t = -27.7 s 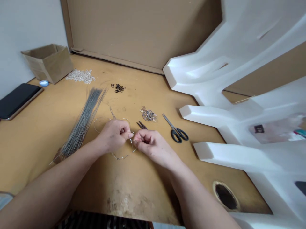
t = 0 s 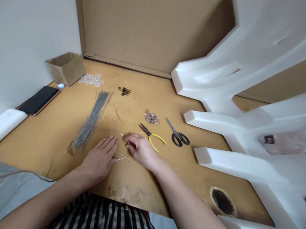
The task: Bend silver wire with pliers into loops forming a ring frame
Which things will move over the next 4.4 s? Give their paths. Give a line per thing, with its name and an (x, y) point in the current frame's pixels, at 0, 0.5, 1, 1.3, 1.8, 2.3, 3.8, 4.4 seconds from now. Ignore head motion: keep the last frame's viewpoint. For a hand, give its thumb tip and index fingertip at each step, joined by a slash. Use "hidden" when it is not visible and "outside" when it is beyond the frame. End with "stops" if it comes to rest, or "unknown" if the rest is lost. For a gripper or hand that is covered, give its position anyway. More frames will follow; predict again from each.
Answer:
left hand: (115, 156)/(118, 143) (113, 158)/(117, 147) (115, 160)/(114, 157) (113, 161)/(112, 158) (113, 161)/(111, 159) (111, 159)/(112, 153) (108, 155)/(118, 145) (110, 153)/(120, 145)
right hand: (128, 144)/(124, 145) (125, 148)/(124, 146) (122, 158)/(121, 161) (124, 157)/(124, 163) (126, 157)/(124, 163) (132, 142)/(130, 144) (120, 158)/(120, 144) (119, 157)/(120, 146)

